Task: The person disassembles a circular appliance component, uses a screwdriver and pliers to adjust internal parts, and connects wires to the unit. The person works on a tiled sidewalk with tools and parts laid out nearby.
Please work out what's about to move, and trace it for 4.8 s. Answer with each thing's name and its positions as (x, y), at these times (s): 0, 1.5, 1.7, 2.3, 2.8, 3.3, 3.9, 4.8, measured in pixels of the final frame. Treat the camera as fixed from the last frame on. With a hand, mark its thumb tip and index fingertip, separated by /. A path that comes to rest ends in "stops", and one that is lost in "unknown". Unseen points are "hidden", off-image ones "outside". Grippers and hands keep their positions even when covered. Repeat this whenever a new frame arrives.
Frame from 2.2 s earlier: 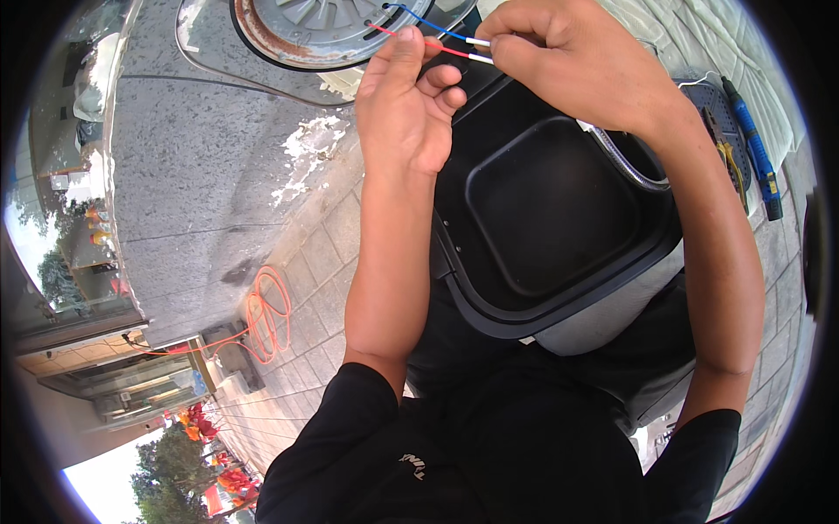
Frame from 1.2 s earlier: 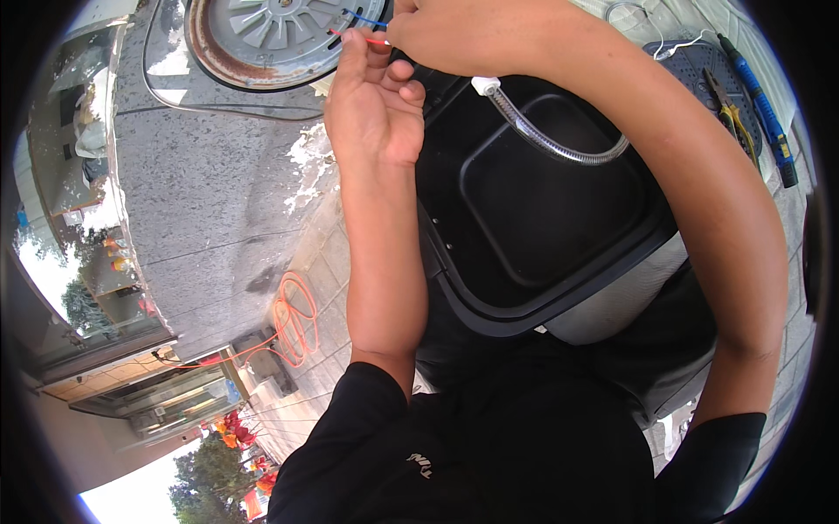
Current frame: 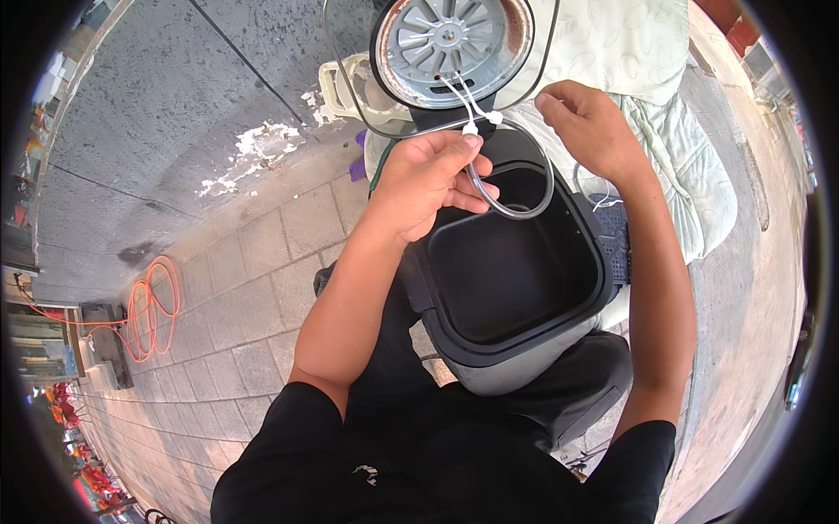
ring-shaped glass heating tube with wires: (519, 215) (536, 211) (534, 202) (528, 206) (532, 206) (527, 190) (537, 160) (491, 55)
left hand: (475, 139)/(483, 147) (472, 136)/(485, 146) (470, 129)/(484, 139) (471, 133)/(483, 144) (476, 135)/(489, 145) (467, 120)/(481, 131) (454, 100)/(471, 113) (446, 103)/(460, 105)
right hand: (539, 102)/(542, 104) (478, 92)/(497, 107) (474, 87)/(494, 103) (459, 91)/(474, 94) (470, 102)/(486, 103) (467, 81)/(479, 87) (567, 152)/(542, 124) (524, 44)/(510, 17)

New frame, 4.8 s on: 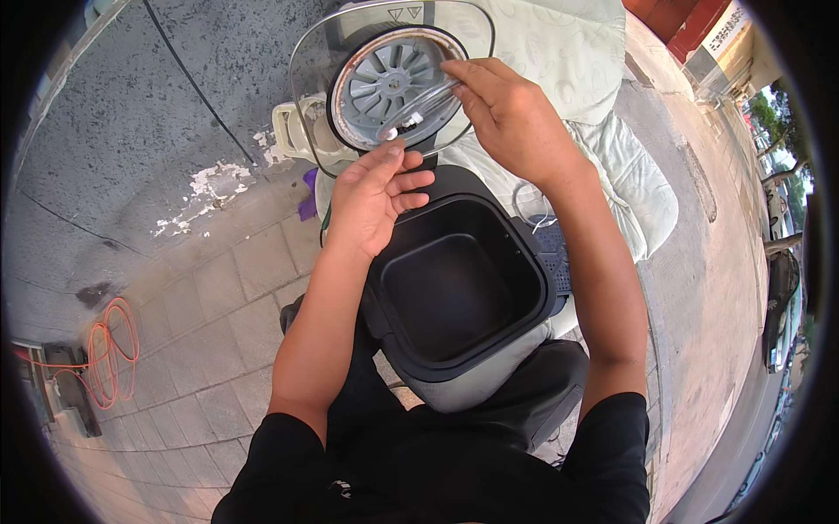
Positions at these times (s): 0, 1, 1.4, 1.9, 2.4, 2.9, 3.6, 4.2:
ring-shaped glass heating tube with wires: (433, 100) (401, 75) (416, 79) (419, 89) (409, 71) (407, 68) (419, 89) (402, 179)
left hand: (391, 146)/(403, 146) (377, 132)/(358, 122) (375, 132)/(360, 123) (378, 137)/(360, 128) (376, 124)/(357, 123) (372, 123)/(332, 134) (378, 137)/(348, 129) (359, 149)/(338, 133)
right hand: (462, 90)/(450, 66) (435, 80)/(430, 61) (443, 100)/(449, 90) (444, 100)/(450, 102) (438, 88)/(445, 102) (427, 92)/(430, 108) (430, 107)/(438, 108) (425, 158)/(429, 131)

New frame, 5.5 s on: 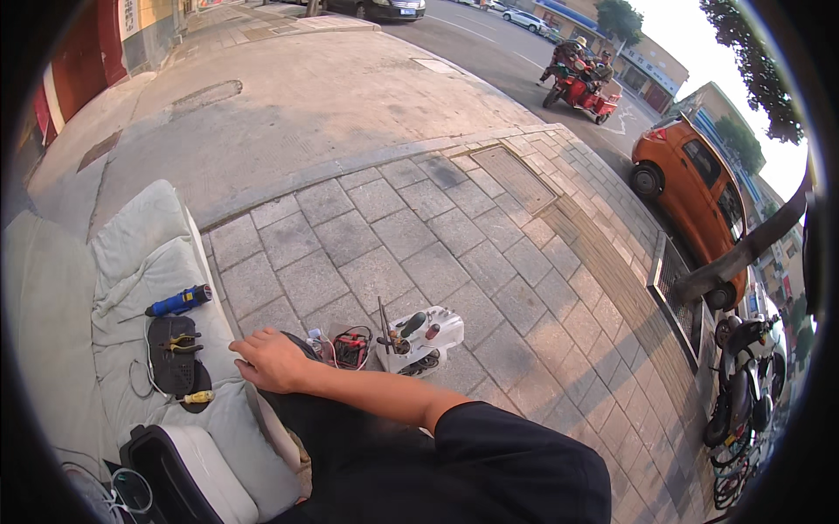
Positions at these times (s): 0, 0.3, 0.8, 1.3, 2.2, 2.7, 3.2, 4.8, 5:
ring-shaped glass heating tube with wires: (136, 494) (136, 494) (131, 473) (119, 471) (137, 474) (143, 472) (143, 475) stops
yellow-handled screwdriver: (198, 397) (198, 397) (198, 397) (198, 397) (198, 397) (198, 397) (198, 397) (172, 356) (127, 429)
left hand: outside (155, 522)/(147, 519) (136, 472)/(141, 472) (131, 498)/(133, 486) (135, 496)/(140, 487) (140, 494)/(144, 491) (145, 488)/(145, 488) unknown
right hand: (243, 367)/(236, 349) (242, 359)/(239, 348) (229, 370)/(224, 365) (226, 375)/(222, 371) (225, 376)/(221, 372) (224, 374)/(221, 371) (225, 374)/(221, 369) (189, 361)/(193, 356) (136, 430)/(138, 419)

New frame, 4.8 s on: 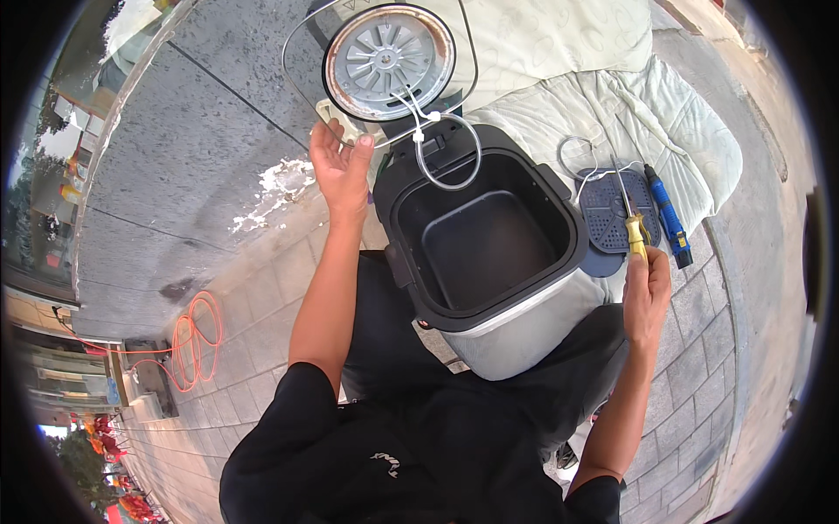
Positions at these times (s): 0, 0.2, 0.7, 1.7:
yellow-handled screwdriver: (634, 232) (554, 184) (463, 135) (459, 134)
left hand: (364, 138)/(328, 124) (388, 127)/(353, 100) (375, 117)/(343, 88) (383, 114)/(353, 91)
right hand: (632, 255)/(631, 253) (561, 204)/(566, 197) (473, 145)/(481, 156) (467, 145)/(473, 158)

